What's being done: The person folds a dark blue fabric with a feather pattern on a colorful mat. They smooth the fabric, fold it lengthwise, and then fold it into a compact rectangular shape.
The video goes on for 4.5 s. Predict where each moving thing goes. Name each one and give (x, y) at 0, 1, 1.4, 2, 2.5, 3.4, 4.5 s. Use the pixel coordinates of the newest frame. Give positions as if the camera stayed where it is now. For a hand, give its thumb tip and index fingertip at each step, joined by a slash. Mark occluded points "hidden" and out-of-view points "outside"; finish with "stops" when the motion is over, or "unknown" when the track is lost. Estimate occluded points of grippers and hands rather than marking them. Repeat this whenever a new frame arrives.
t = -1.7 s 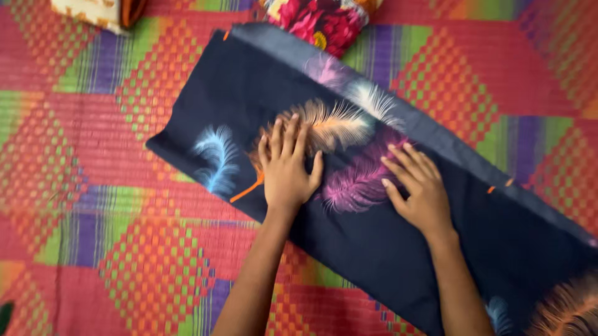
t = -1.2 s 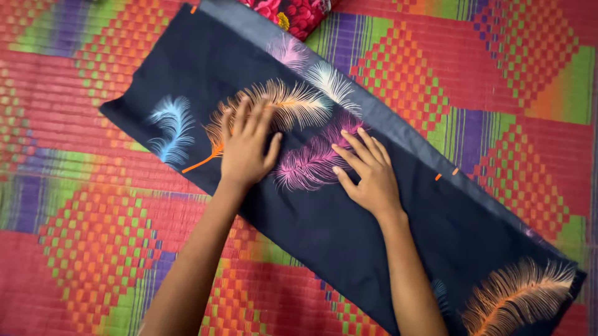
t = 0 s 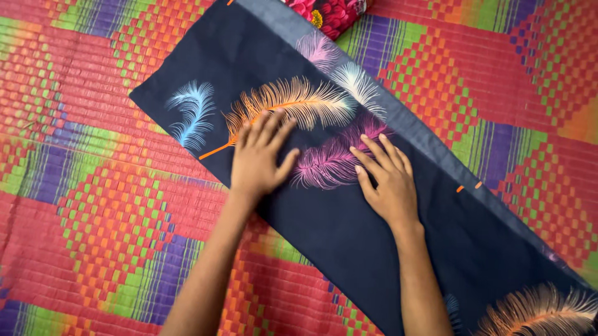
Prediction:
left hand: (300, 154)/(296, 120) (313, 141)/(310, 105) (359, 154)/(364, 118) (364, 159)/(373, 121) (358, 170)/(364, 136) (259, 142)/(260, 114) (310, 160)/(314, 133)
right hand: (358, 168)/(352, 149) (360, 168)/(362, 146) (370, 163)/(365, 147) (367, 157)/(367, 143) (396, 164)/(406, 135) (352, 166)/(358, 137) (347, 166)/(352, 137)

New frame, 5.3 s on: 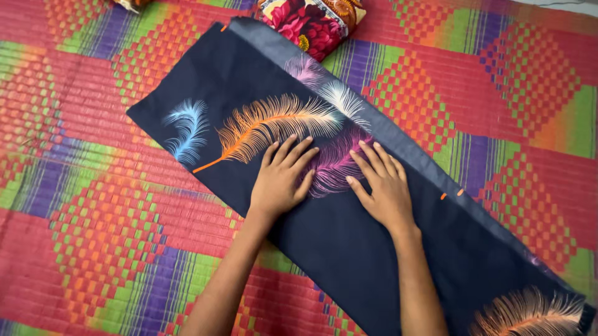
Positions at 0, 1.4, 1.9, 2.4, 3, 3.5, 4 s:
left hand: (313, 175)/(316, 149) (307, 179)/(311, 152) (348, 202)/(342, 168) (363, 211)/(360, 173) (363, 208)/(356, 172) (361, 221)/(358, 182) (366, 226)/(369, 190)
right hand: (350, 180)/(354, 153) (347, 178)/(351, 153) (354, 182)/(355, 156) (363, 180)/(356, 157) (371, 176)/(362, 158) outside/(552, 335) outside

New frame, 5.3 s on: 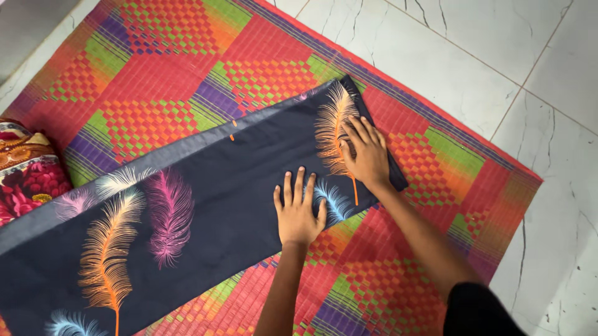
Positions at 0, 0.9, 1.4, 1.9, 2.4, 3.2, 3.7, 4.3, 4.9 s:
left hand: (323, 201)/(312, 174) (322, 196)/(311, 170) (321, 195)/(308, 169) (321, 197)/(310, 172) (250, 194)/(241, 167) (145, 200)/(118, 181) (218, 193)/(202, 170) (213, 193)/(198, 171) (206, 192)/(190, 170)
right hand: (344, 142)/(344, 122) (311, 140)/(314, 115) (310, 135)/(314, 110) (301, 144)/(303, 122) (303, 144)/(303, 122) (308, 146)/(307, 126) (308, 146)/(308, 126) (306, 145)/(305, 124) (290, 144)/(289, 121)

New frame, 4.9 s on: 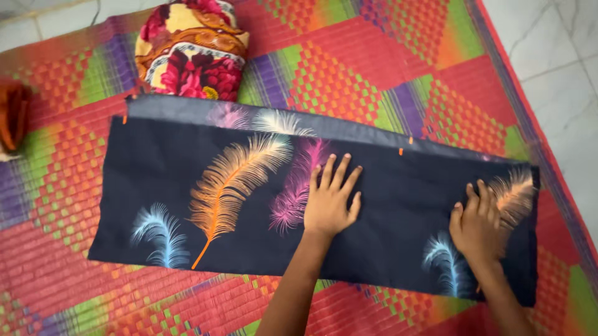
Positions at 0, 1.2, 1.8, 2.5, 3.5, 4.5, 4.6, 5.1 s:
left hand: (359, 194)/(358, 165) (206, 171)/(199, 143) (233, 179)/(226, 147) (234, 191)/(229, 159) (209, 188)/(195, 155) (241, 172)/(230, 139) (253, 165)/(245, 132) (154, 144)/(130, 119)
right hand: (454, 199)/(469, 179) (268, 167)/(258, 156) (264, 169)/(252, 155) (264, 166)/(253, 152) (264, 165)/(252, 150) (261, 172)/(249, 147) stops

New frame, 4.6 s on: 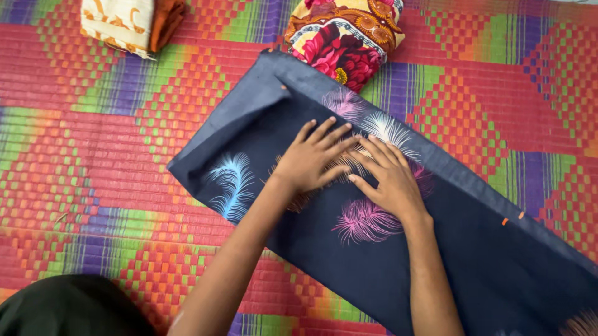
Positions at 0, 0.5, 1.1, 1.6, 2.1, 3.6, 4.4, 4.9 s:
left hand: (345, 167)/(352, 132) (261, 109)/(252, 79) (230, 92)/(224, 81) (255, 79)/(247, 53) (299, 79)/(312, 63) (257, 95)/(263, 81) (357, 178)/(368, 147) (340, 172)/(344, 135)
right hand: (350, 177)/(349, 150) (350, 177)/(348, 149) (350, 175)/(348, 147) (355, 171)/(353, 148) (432, 151)/(454, 127) (409, 190)/(408, 178) (395, 175)/(394, 166) (362, 181)/(359, 157)

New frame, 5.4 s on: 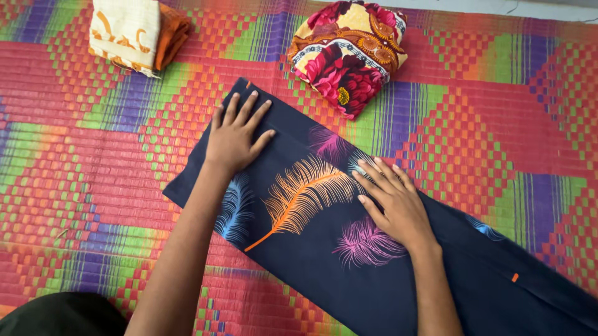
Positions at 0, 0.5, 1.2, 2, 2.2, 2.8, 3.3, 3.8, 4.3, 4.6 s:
dark blue feather-print fabric: (406, 261) (404, 261) (409, 265) (410, 265) (414, 266) (410, 275) (417, 281) (419, 293) (441, 303) (447, 301)
left hand: (277, 134)/(272, 100) (312, 154)/(314, 121) (315, 164)/(312, 128) (369, 197)/(373, 162) (370, 196)/(374, 163) (370, 199)/(375, 165) (374, 200)/(382, 167) (424, 243)/(440, 213) (557, 304)/(589, 294) outside
right hand: (361, 198)/(355, 172) (361, 196)/(355, 170) (363, 200)/(359, 173) (382, 188)/(386, 188) (383, 189)/(389, 188) (397, 223)/(397, 209) (425, 282)/(453, 295) (430, 294)/(463, 309) outside outside

